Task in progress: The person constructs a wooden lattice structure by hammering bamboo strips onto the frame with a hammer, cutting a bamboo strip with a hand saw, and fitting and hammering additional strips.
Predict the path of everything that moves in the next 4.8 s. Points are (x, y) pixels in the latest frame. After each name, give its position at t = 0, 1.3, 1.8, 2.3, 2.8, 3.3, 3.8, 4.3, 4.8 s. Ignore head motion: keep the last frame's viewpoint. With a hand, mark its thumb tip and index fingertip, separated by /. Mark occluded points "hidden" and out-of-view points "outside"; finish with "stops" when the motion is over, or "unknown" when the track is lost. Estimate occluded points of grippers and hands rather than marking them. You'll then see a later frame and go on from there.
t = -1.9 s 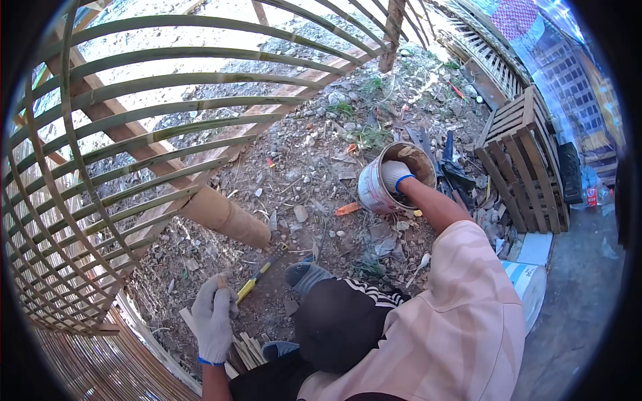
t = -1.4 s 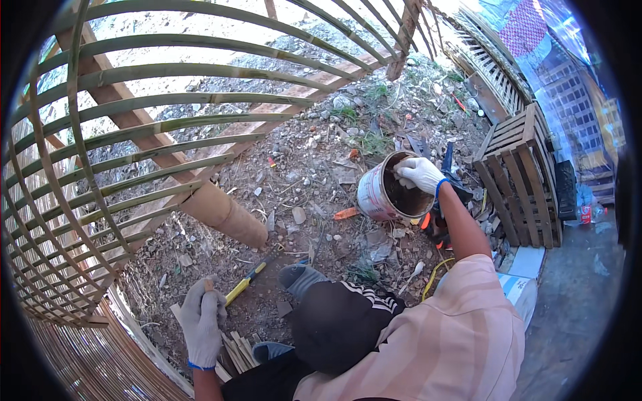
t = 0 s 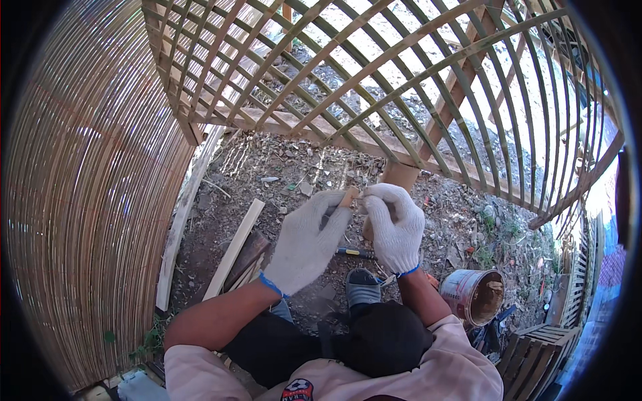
left hand: (345, 213)/(345, 200) (329, 216)/(331, 208) (334, 217)/(335, 212) (331, 218)/(334, 212) (338, 223)/(342, 218) (328, 228)/(331, 222) (341, 227)/(343, 222) (354, 227)/(357, 222) (396, 147)/(395, 142)
right hand: (364, 202)/(366, 192) (464, 283)/(464, 286) (463, 285)/(463, 287) (476, 286)/(470, 291) (463, 307)/(465, 306) (462, 278)/(461, 281) (475, 291)/(474, 289) (496, 287)/(494, 281) (442, 164)/(435, 153)

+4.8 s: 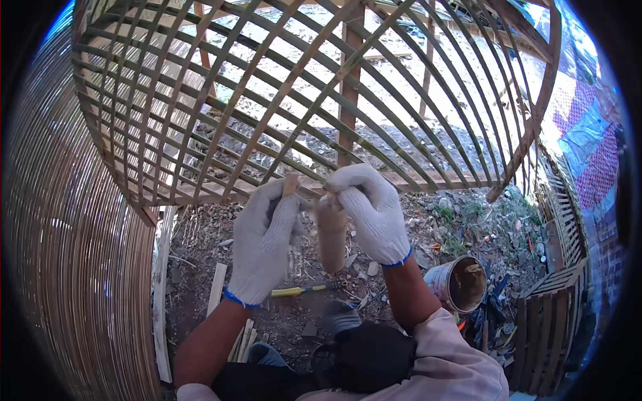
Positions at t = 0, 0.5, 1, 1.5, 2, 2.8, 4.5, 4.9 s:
yellow-handled hammer: (296, 291) (296, 291) (296, 291) (296, 291) (296, 291) (296, 291) (286, 291) (278, 287)
small bunch of nails: hidden (255, 155) (176, 180) (163, 186) (180, 192) (158, 194) (191, 263) (227, 306)
left hand: (289, 193)/(293, 187) (235, 161)/(248, 141) (173, 190)/(182, 162) (170, 188)/(161, 167) (187, 189)/(178, 174) (163, 186)/(164, 179) (191, 254)/(189, 255) (227, 301)/(225, 302)
right hand: (340, 191)/(329, 183) (274, 152)/(266, 137) (182, 187)/(165, 172) (172, 189)/(152, 177) (189, 193)/(169, 184) (213, 196)/(206, 140) (292, 293)/(288, 284) (286, 291)/(284, 284)

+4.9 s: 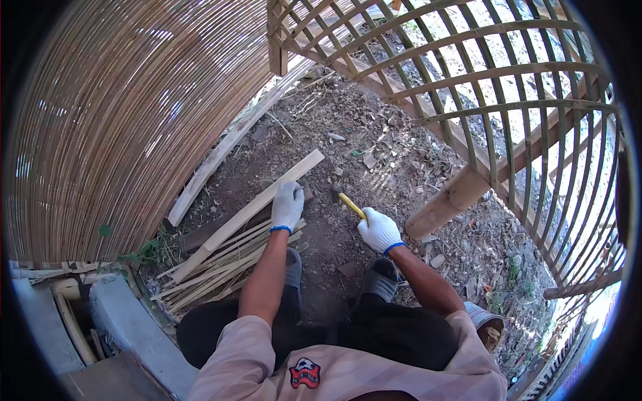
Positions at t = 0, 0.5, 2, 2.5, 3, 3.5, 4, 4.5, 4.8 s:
yellow-handled hammer: (359, 212) (331, 197) (437, 165) hidden hidden hidden hidden hidden hidden
thin bamboo strip: hidden hidden (305, 141) (389, 84) outside hidden hidden hidden hidden
left hand: (301, 188)/(298, 187) (302, 190)/(297, 192) (239, 113)/(225, 109) (377, 93)/(389, 69) outside unknown
right hand: (362, 220)/(364, 212) (332, 208)/(336, 203) (378, 164)/(380, 150) (457, 75)/(453, 71) (526, 71)/(512, 58) unknown

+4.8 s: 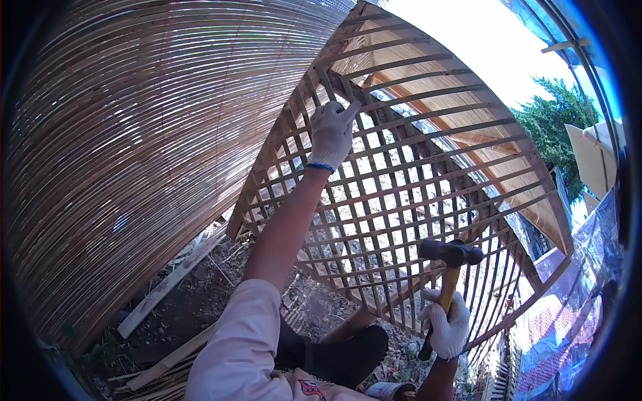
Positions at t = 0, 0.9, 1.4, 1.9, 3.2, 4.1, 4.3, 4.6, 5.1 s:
yellow-handled hammer: (446, 296) (423, 266) (422, 282) (418, 284) (408, 303) (407, 275) (424, 204) (422, 129) (411, 140)
thin bamboo strip: (361, 108) (365, 109) (367, 110) (351, 113) (353, 113) (352, 113) (347, 114) (354, 113) (356, 113)
right hand: (437, 304)/(431, 295) (415, 274)/(412, 267) (414, 287)/(411, 281) (411, 288)/(407, 285) (403, 306)/(398, 305) (401, 276)/(400, 270) (417, 211)/(425, 189) (419, 144)/(425, 125) (408, 148)/(412, 136)

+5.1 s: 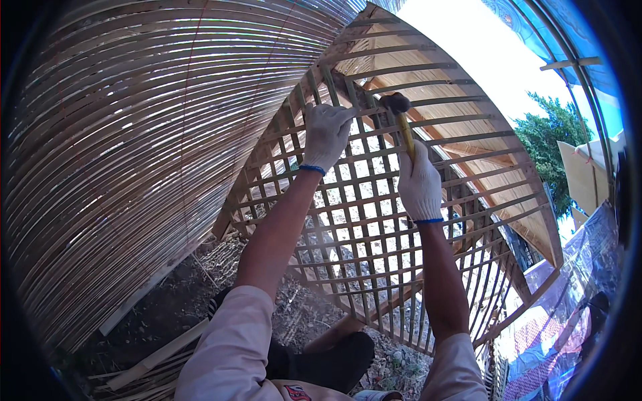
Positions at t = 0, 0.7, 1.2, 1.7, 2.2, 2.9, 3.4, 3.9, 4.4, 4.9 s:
yellow-handled hammer: (409, 146) (409, 153) (399, 150) (419, 153) (445, 187) (407, 173) (418, 161) (410, 167) (419, 171) (353, 180)
left hand: (350, 119)/(353, 113) (350, 119)/(355, 112) (350, 122)/(352, 114) (349, 119)/(352, 108) (327, 122)/(324, 104) (252, 135)/(255, 148) (255, 136)/(257, 138) (260, 134)/(262, 139) stops
right hand: (406, 154)/(411, 142) (402, 155)/(407, 149) (393, 156)/(398, 158) (402, 158)/(408, 161) (425, 207)/(417, 196) (402, 204)/(399, 199) (407, 196)/(394, 200) (401, 190)/(395, 195) (403, 214)/(392, 218) (357, 217)/(355, 217)

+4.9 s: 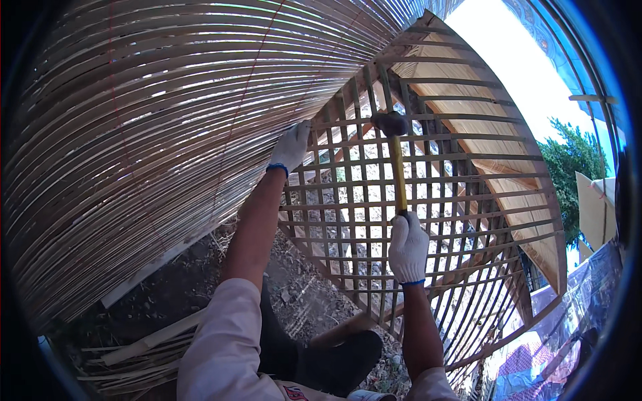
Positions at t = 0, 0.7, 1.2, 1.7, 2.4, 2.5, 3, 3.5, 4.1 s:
yellow-handled hammer: (399, 180) (322, 172) (336, 176) (329, 167) (319, 173) (337, 155) (310, 167) (356, 159) (351, 301)
left hand: (306, 122)/(305, 127) (307, 126)/(304, 129) (306, 127)/(303, 128) (310, 132)/(307, 126) (301, 126)/(300, 130) (297, 128)/(296, 133) (290, 127)/(289, 131) (304, 126)/(306, 131) (301, 126)/(295, 116)
right hand: (398, 217)/(395, 217) (345, 196)/(359, 199) (348, 199)/(364, 200) (349, 191)/(364, 192) (341, 193)/(358, 192) (346, 182)/(363, 188) (328, 193)/(346, 193) (356, 183)/(371, 189) (353, 315)/(362, 315)

